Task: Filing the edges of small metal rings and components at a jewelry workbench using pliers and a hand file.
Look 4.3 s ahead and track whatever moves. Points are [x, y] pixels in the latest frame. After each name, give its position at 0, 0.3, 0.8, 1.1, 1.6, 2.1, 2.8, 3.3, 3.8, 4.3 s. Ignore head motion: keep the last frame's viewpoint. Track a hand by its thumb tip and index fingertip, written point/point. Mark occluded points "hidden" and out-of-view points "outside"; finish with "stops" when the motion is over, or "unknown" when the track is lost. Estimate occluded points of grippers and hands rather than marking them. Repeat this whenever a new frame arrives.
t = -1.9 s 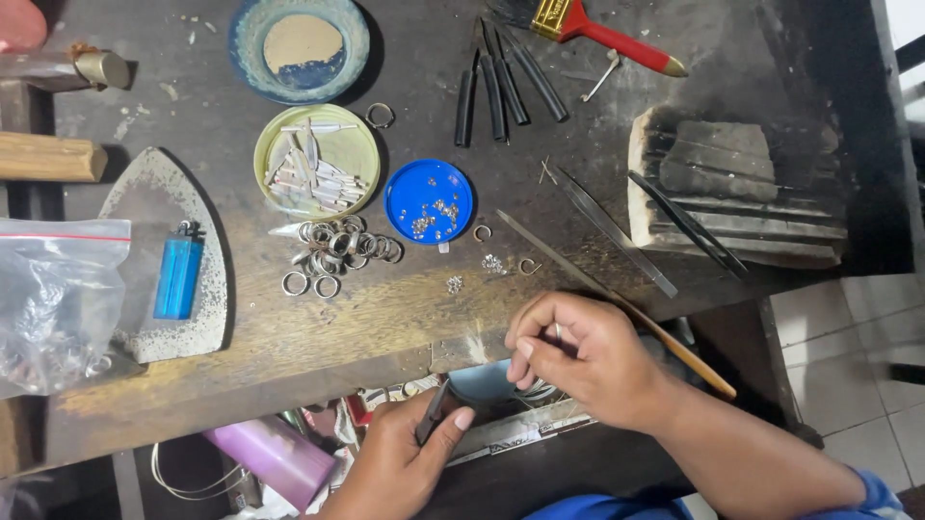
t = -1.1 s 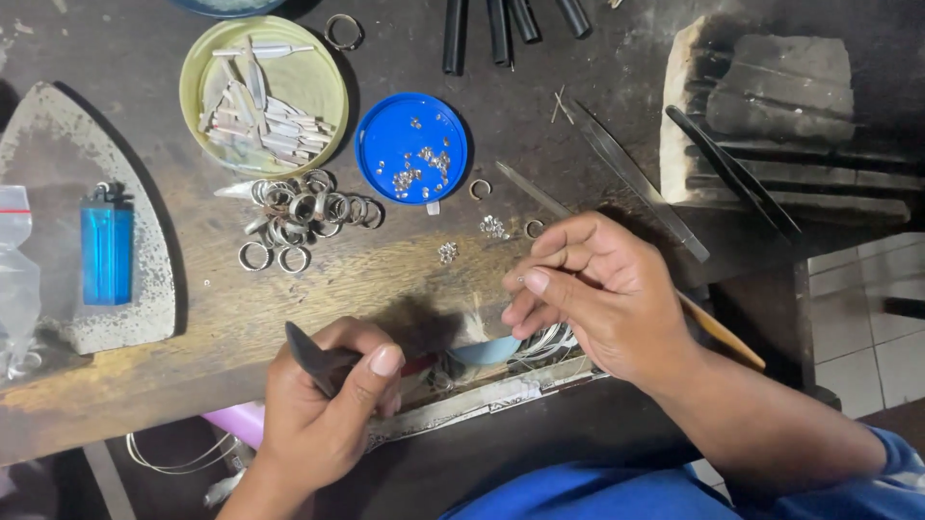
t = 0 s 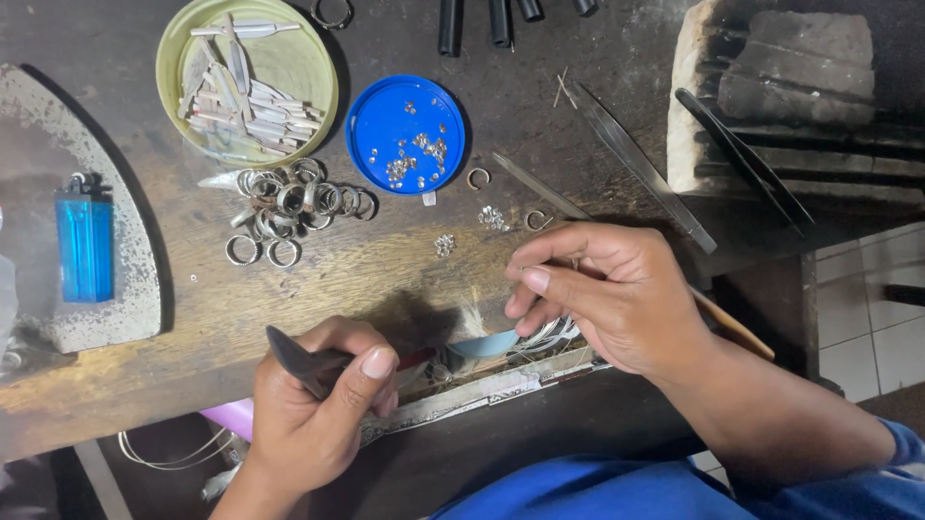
dark metal needle-nose pliers: [301, 364] [301, 365] [301, 366] [303, 367] [302, 367] [305, 367] [308, 367] [332, 384] [478, 366] [472, 349]
left hand: [384, 350]/[387, 376] [383, 350]/[386, 376] [384, 353]/[387, 379] [384, 353]/[387, 379] [384, 357]/[384, 379] [388, 356]/[388, 383] [390, 355]/[390, 383] [409, 371]/[408, 394] [491, 380]/[477, 359] [478, 370]/[453, 368]
right hand: [526, 283]/[514, 267] [532, 277]/[515, 261] [538, 268]/[517, 248] [536, 269]/[524, 263] [540, 274]/[527, 255] [539, 270]/[523, 250] [532, 282]/[524, 241] [535, 286]/[528, 247] [536, 285]/[531, 243] [550, 294]/[530, 252]

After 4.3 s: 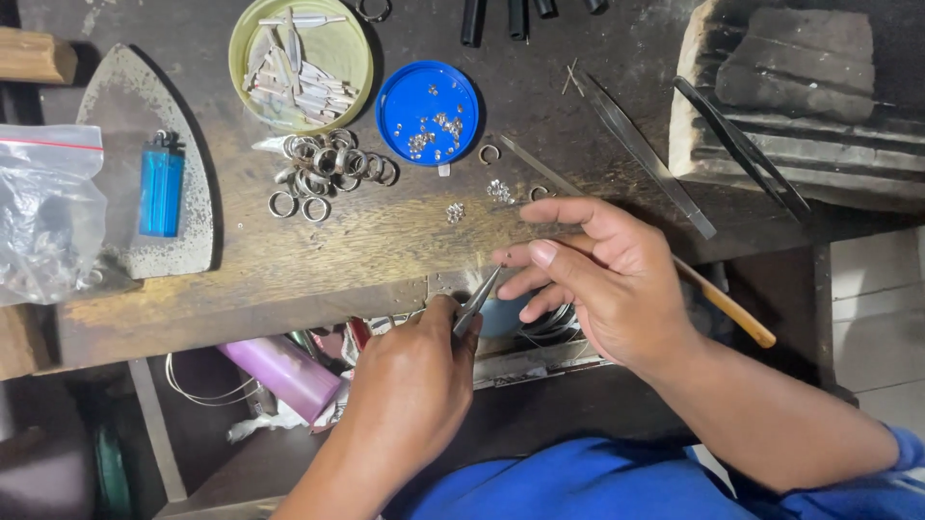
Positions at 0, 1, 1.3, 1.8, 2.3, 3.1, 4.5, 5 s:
dark metal needle-nose pliers: [471, 309] [286, 236] [281, 236] [281, 235] [280, 234] [277, 236] [289, 244] [290, 243]
left hand: [474, 328]/[452, 326] [330, 245]/[362, 261] [320, 243]/[354, 261] [315, 241]/[354, 261] [326, 244]/[357, 258] [328, 245]/[362, 257] [341, 249]/[371, 263] [343, 248]/[373, 261]
right hand: [536, 249]/[523, 215] [522, 185]/[522, 153] [460, 201]/[448, 171] [443, 200]/[431, 165] [539, 193]/[499, 185] [524, 185]/[499, 178] [543, 213]/[526, 211] [513, 218]/[516, 219]

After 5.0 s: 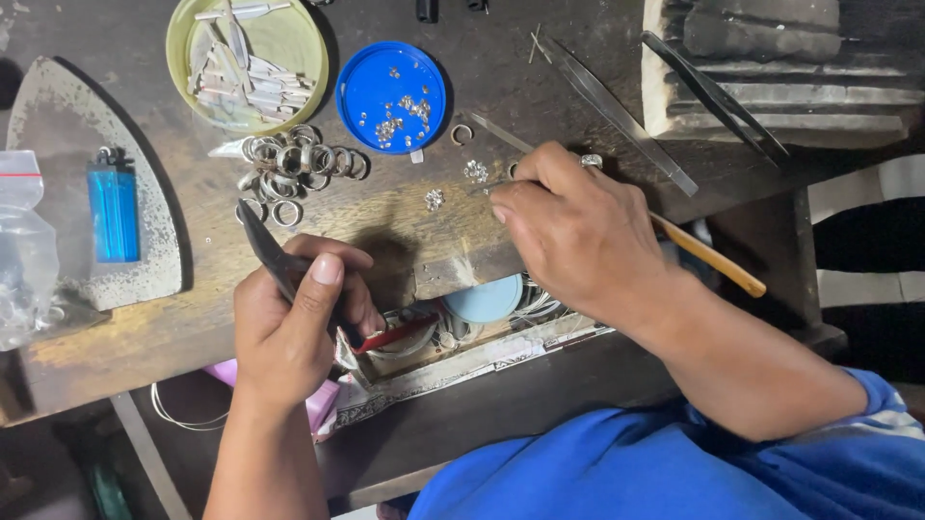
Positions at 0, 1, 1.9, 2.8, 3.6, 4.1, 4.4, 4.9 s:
dark metal needle-nose pliers: [275, 260] [436, 335] [460, 313] [462, 308] [454, 331] [465, 330] [458, 323] [467, 317]
hand file with wooden handle: [656, 221] [656, 221] [656, 221] [656, 221] [656, 221] [587, 162] [587, 159] [617, 334]
tiny silver jewelry component: hidden hidden [489, 263] [490, 262] [477, 289] [490, 294] [493, 288] [499, 277]
left hand: [333, 259]/[366, 268] [473, 338]/[452, 363] [476, 326]/[462, 321] [474, 324]/[449, 334] [483, 329]/[449, 365] [483, 330]/[460, 352] [472, 326]/[451, 346] [474, 323]/[461, 344]
right hand: [506, 205]/[509, 205] [524, 222]/[526, 224] [499, 251]/[509, 224] [492, 262]/[503, 230] [627, 155]/[581, 141] [595, 185]/[595, 162] [598, 171]/[594, 157] [630, 352]/[597, 300]

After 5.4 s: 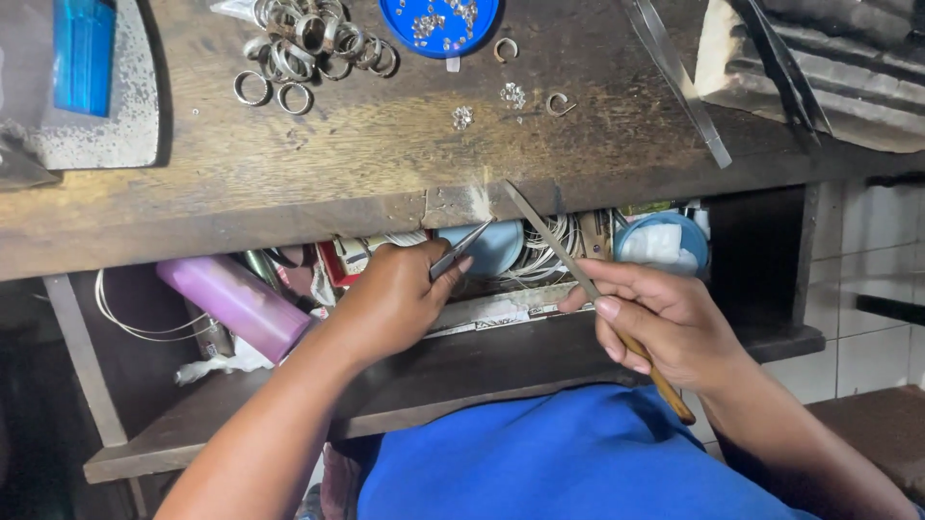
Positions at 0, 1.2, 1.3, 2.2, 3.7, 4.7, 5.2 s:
dark metal needle-nose pliers: [451, 257] [465, 304] [464, 305] [464, 303] [452, 263] [457, 295] [460, 299]
hand file with wooden handle: [596, 296] [537, 248] [536, 249] [533, 240] [560, 289] [516, 237] [516, 238]
tiny silver jewelry component: [494, 220] [518, 280] [517, 281] [517, 277] [486, 223] [509, 270] [507, 274]
left hand: [463, 268]/[441, 289] [488, 303]/[456, 328] [488, 303]/[459, 327] [487, 296]/[460, 321] [464, 260]/[446, 302] [480, 308]/[456, 318] [482, 312]/[469, 314]
right hand: [605, 309]/[578, 258] [526, 283]/[527, 214] [527, 282]/[528, 210] [528, 276]/[526, 206] [576, 301]/[549, 268] [509, 277]/[514, 214] [511, 277]/[517, 218]

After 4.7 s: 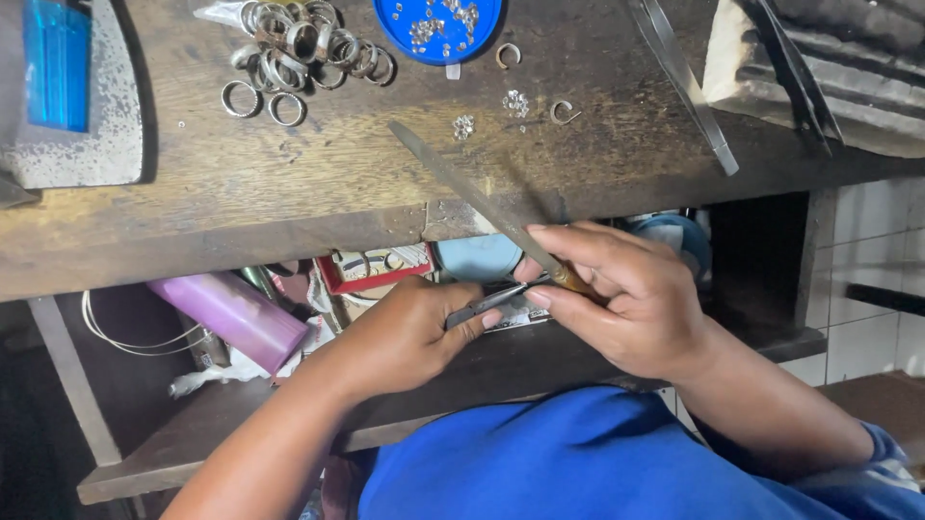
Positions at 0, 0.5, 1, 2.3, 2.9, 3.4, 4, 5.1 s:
dark metal needle-nose pliers: [473, 309] [476, 314] [473, 309] [475, 300] [487, 315] [485, 307] [478, 303] [496, 292]
hand file with wooden handle: [542, 257] [542, 258] [543, 254] [565, 234] [643, 160] [642, 154] [639, 162] [639, 153]
left hand: [497, 323]/[471, 332] [501, 329]/[485, 328] [502, 325]/[478, 332] [497, 309]/[486, 322] [505, 320]/[488, 330] [506, 308]/[488, 322] [496, 302]/[493, 302] [521, 296]/[500, 321]
right hand: [529, 293]/[536, 230] [531, 293]/[539, 235] [530, 290]/[539, 229] [556, 273]/[558, 203] [626, 198]/[656, 138] [624, 186]/[651, 131] [620, 174]/[618, 148] [626, 183]/[649, 122]

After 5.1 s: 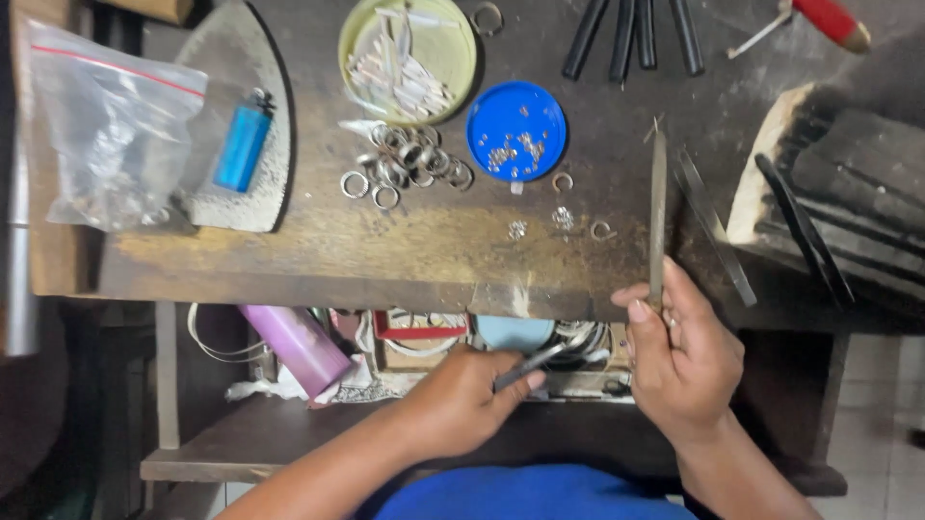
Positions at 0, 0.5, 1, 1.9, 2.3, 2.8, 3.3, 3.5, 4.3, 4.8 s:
dark metal needle-nose pliers: [519, 371] [496, 351] [498, 354] [499, 354] [496, 356] [508, 375] [513, 396] [512, 400] [511, 405] [506, 387]
hand file with wooden handle: [656, 282] [629, 334] [596, 404] [602, 402] [595, 388] [622, 332] [584, 361] [577, 362] [579, 360] [586, 347]
tiny silver jewelry component: hidden [534, 320] [535, 321] [539, 320] [534, 323] [551, 351] [571, 384] [567, 390] [563, 393] [558, 362]
left hand: [540, 380]/[518, 397] [513, 358]/[484, 386] [515, 359]/[483, 386] [515, 361]/[488, 390] [513, 362]/[481, 390] [528, 385]/[491, 406] [535, 416]/[500, 424] [535, 423]/[518, 425] [535, 427]/[506, 425] [526, 402]/[526, 403]
right hand: [643, 303]/[667, 259] [637, 378]/[641, 317] [609, 421]/[584, 375] [616, 418]/[594, 377] [614, 412]/[591, 368] [627, 363]/[630, 304] [576, 401]/[582, 336] [572, 403]/[578, 344] [565, 403]/[583, 344] [572, 376]/[591, 319]

